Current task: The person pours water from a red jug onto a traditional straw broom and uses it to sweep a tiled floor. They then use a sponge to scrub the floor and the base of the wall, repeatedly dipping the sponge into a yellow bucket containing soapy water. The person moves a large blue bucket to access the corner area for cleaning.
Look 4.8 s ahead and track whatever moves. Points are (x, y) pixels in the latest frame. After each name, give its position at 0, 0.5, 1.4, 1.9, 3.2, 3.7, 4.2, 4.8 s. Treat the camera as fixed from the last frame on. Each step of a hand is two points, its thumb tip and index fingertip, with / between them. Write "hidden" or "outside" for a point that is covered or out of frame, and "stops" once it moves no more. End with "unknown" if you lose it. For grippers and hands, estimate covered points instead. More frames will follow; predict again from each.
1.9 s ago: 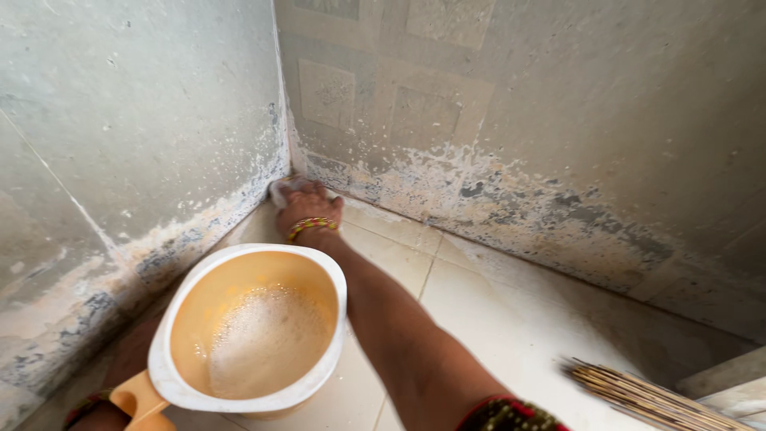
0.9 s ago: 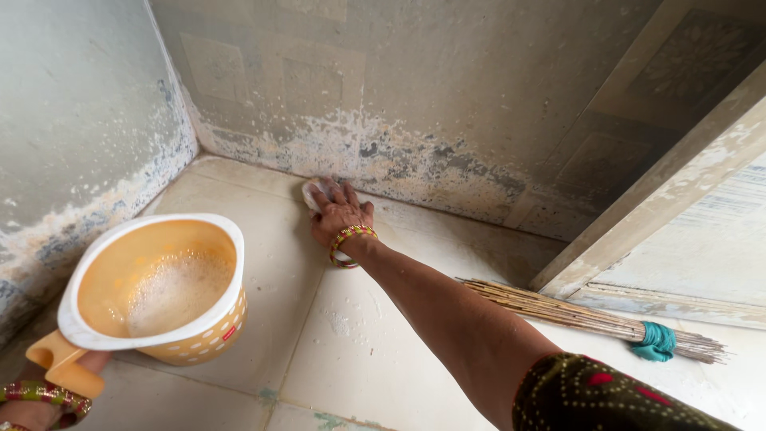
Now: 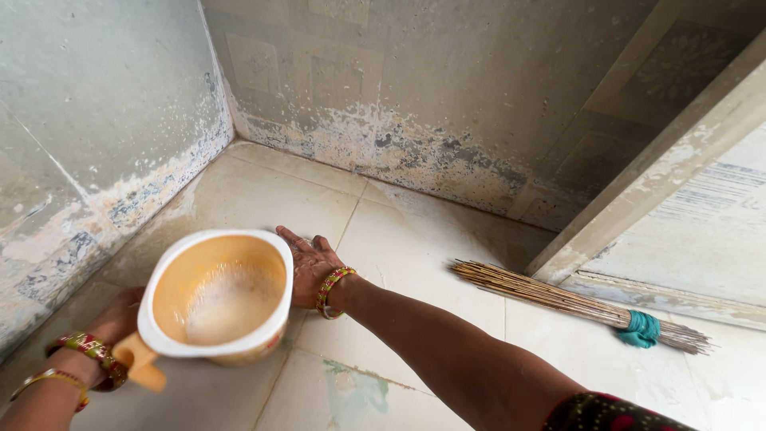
oval scrub brush: (248, 201) (233, 209) (215, 251) hidden (233, 273) (191, 203) (122, 348) (180, 232)
yellow polka-dot plastic mug: (220, 299) (220, 299) (220, 299) (242, 324) (303, 185) stops
left hand: (160, 304)/(162, 307) (178, 326)/(186, 303) (205, 292)/(208, 259) (214, 294)/(208, 264) (246, 303)/(235, 254) (215, 222)/(195, 191) (151, 376)/(118, 337) (207, 249)/(181, 221)
right hand: (270, 293)/(263, 259) (235, 235)/(225, 207) (213, 263)/(216, 267) (241, 282)/(235, 272) (272, 264)/(270, 267) (238, 257)/(238, 254) (251, 267)/(247, 260) (248, 276)/(243, 265)

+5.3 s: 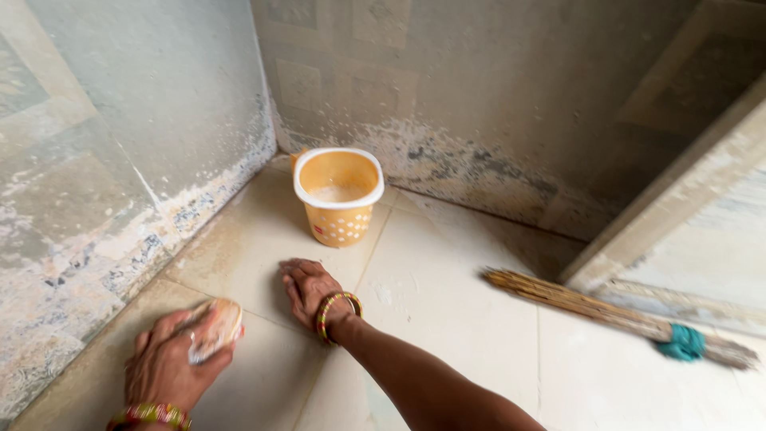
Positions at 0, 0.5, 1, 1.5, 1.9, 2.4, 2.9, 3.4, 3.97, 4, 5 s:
oval scrub brush: (212, 329) (256, 262) (230, 299) (170, 316) (244, 270) (257, 274) (262, 263) (256, 293) (242, 310) (241, 310) (267, 257)
left hand: (227, 355)/(208, 316) (275, 281)/(255, 251) (249, 322)/(230, 289) (196, 341)/(167, 305) (259, 294)/(242, 254) (275, 298)/(256, 261) (280, 290)/(261, 251) (270, 320)/(253, 279) (271, 341)/(201, 262) (271, 346)/(198, 258) (228, 393)/(166, 313)
right hand: (289, 281)/(284, 271) (293, 281)/(289, 272) (292, 274)/(290, 270) (288, 282)/(287, 279) (287, 276)/(282, 274) (326, 191)/(334, 194) (343, 194)/(348, 196) (239, 215)/(231, 221) (248, 318)/(228, 301) (247, 331)/(233, 311) (261, 265)/(268, 240)

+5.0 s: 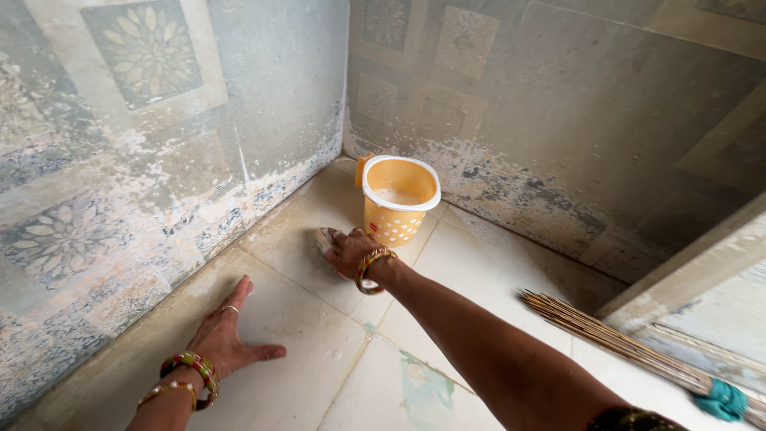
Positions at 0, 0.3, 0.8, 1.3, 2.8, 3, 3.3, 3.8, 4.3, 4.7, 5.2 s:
oval scrub brush: (329, 244) (272, 288) (306, 238) (271, 296) (289, 242) (202, 291) (108, 380) (293, 248) (198, 342) (293, 257) (306, 324)
left hand: (286, 357)/(241, 277) (282, 340)/(228, 265) (272, 326)/(243, 273) (246, 337)/(224, 282) (127, 380)/(84, 352) (112, 386)/(57, 359) (81, 397)/(43, 373) (165, 395)/(127, 358) (160, 394)/(128, 356) (164, 398)/(130, 357) (175, 383)/(129, 350)
right hand: (325, 251)/(332, 229) (275, 325)/(271, 280) (306, 257)/(307, 229) (280, 325)/(266, 286) (280, 262)/(281, 228) (192, 322)/(192, 282) (107, 430)/(89, 379) (286, 268)/(285, 235) (207, 371)/(189, 330) (292, 281)/(286, 247) (316, 360)/(295, 314)

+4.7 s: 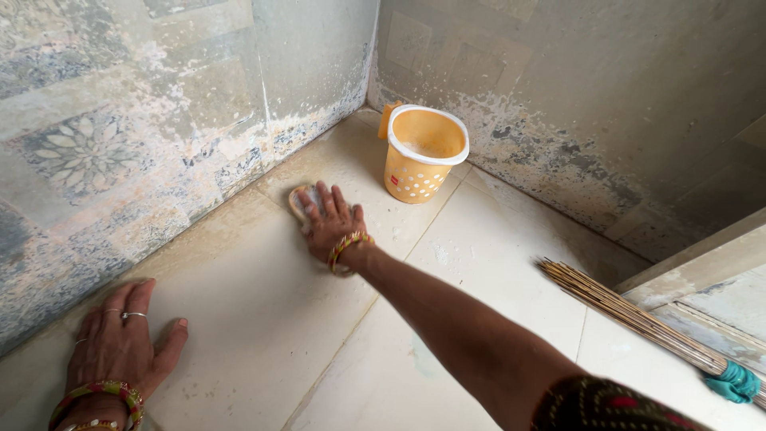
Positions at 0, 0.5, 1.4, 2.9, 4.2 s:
oval scrub brush: (308, 204) (319, 269) (366, 253) (404, 234) (468, 217)
left hand: (177, 327)/(144, 286) (188, 315)/(143, 280) (356, 297)/(333, 246) (385, 321)/(361, 227) (460, 310)/(438, 229)
right hand: (306, 227)/(301, 192) (327, 305)/(308, 259) (370, 286)/(357, 242) (409, 262)/(393, 228) (470, 247)/(461, 209)

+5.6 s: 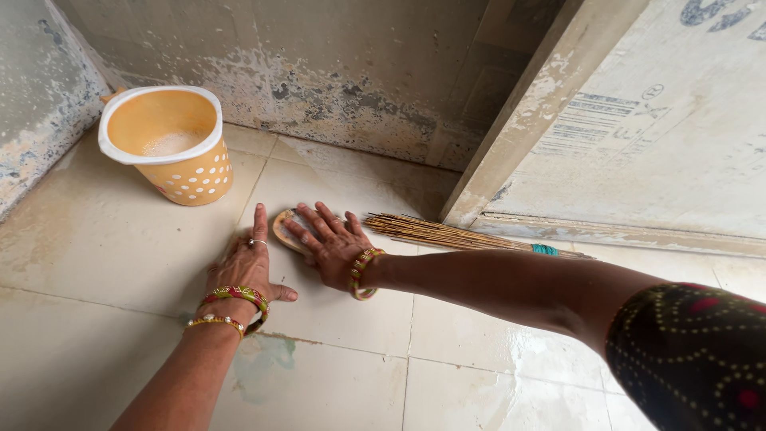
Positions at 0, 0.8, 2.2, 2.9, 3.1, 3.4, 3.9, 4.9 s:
oval scrub brush: (294, 230) (313, 227) (371, 237) (424, 260) (453, 268) (487, 274) (521, 270) (545, 252)
straw broom with teal binding: (473, 241) (473, 241) (512, 259) (506, 235) (561, 233) (610, 237) (690, 246) (669, 269)
left hand: (296, 300)/(254, 206) (302, 304)/(295, 202) (389, 263)/(342, 209) (436, 289)/(406, 230) (465, 298)/(437, 235) (497, 303)/(476, 240) (533, 300)/(504, 239) (569, 278)/(513, 225)
right hand: (305, 262)/(285, 224) (330, 256)/(310, 221) (441, 243)/(456, 220) (509, 235)/(501, 219) (550, 234)/(543, 219) (612, 233)/(600, 220) (689, 243)/(699, 244) (625, 261)/(613, 238)

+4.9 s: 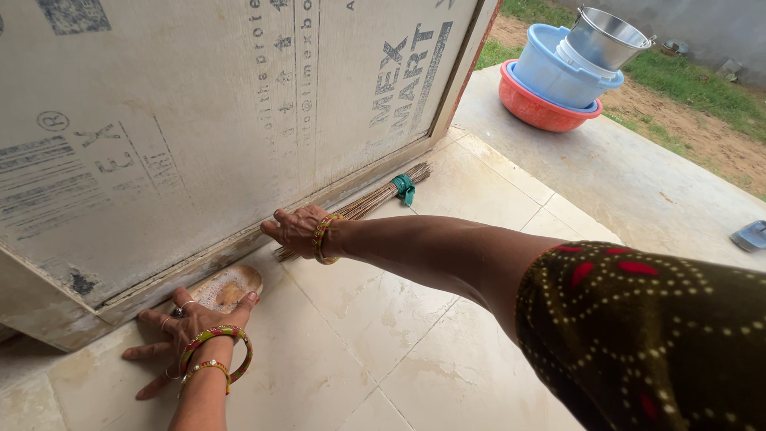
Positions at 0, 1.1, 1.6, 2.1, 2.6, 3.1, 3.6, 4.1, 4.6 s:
oval scrub brush: (225, 291) (183, 321) outside outside outside outside outside outside outside
straw broom with teal binding: (357, 208) (435, 170) stops
left hand: (260, 297)/(177, 290) (183, 377)/(121, 319) outside outside outside outside outside outside outside
right hand: (296, 244)/(277, 230) (205, 339)/(194, 289) outside/(28, 406) outside outside outside outside outside outside

